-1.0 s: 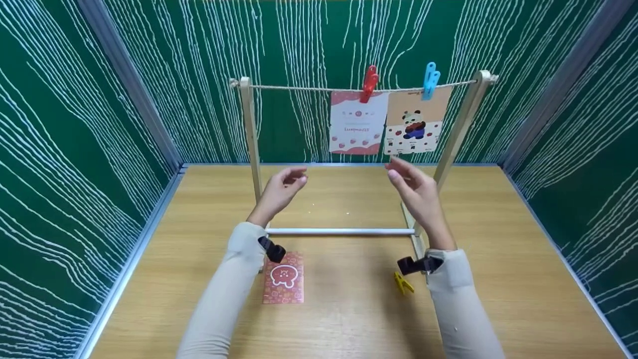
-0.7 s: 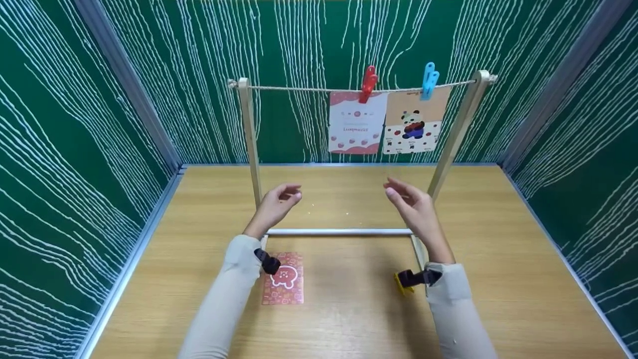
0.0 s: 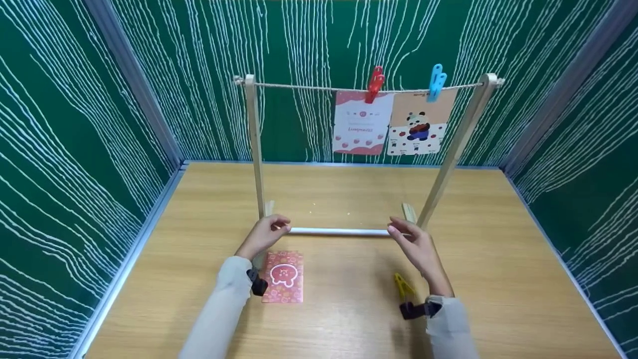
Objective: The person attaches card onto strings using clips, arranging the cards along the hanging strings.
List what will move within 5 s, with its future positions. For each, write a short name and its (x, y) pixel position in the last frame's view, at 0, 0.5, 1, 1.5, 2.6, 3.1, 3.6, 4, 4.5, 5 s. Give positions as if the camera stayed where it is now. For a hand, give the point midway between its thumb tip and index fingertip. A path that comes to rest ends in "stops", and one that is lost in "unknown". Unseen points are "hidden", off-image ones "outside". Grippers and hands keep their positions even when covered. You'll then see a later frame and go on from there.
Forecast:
yellow clothespin: (403, 285) (403, 285) (403, 285) (403, 285) (403, 284) (401, 285) (399, 285) (398, 281) (393, 282) (388, 275)
left hand: (303, 223) (296, 239) (291, 247) (287, 254) (288, 259) (288, 260) (289, 262) (289, 263) (290, 257) (292, 244)
right hand: (403, 221) (409, 240) (416, 255) (415, 270) (410, 284) (410, 284) (410, 284) (410, 278) (406, 274) (402, 263)

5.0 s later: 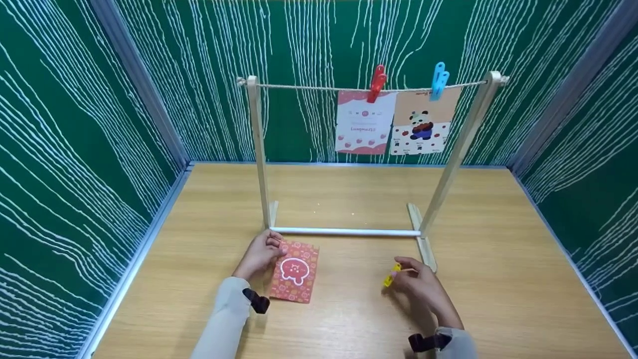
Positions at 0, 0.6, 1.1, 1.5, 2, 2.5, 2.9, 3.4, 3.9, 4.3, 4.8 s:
red patterned card with bear outline: (294, 271) (296, 241) (298, 214) (300, 197) (301, 179) (302, 163) (305, 149) (310, 135) (310, 126) (308, 123) (306, 120)
yellow clothespin: (392, 275) (385, 256) (376, 234) (367, 214) (359, 188) (356, 157) (350, 134) (342, 106) (337, 90) (329, 80) (318, 82)
left hand: (296, 244) (297, 217) (295, 193) (294, 177) (294, 159) (296, 142) (297, 127) (301, 111) (301, 102) (299, 97) (297, 96)
right hand: (406, 264) (398, 247) (389, 226) (382, 208) (375, 184) (373, 152) (367, 130) (362, 101) (359, 82) (349, 71) (337, 70)

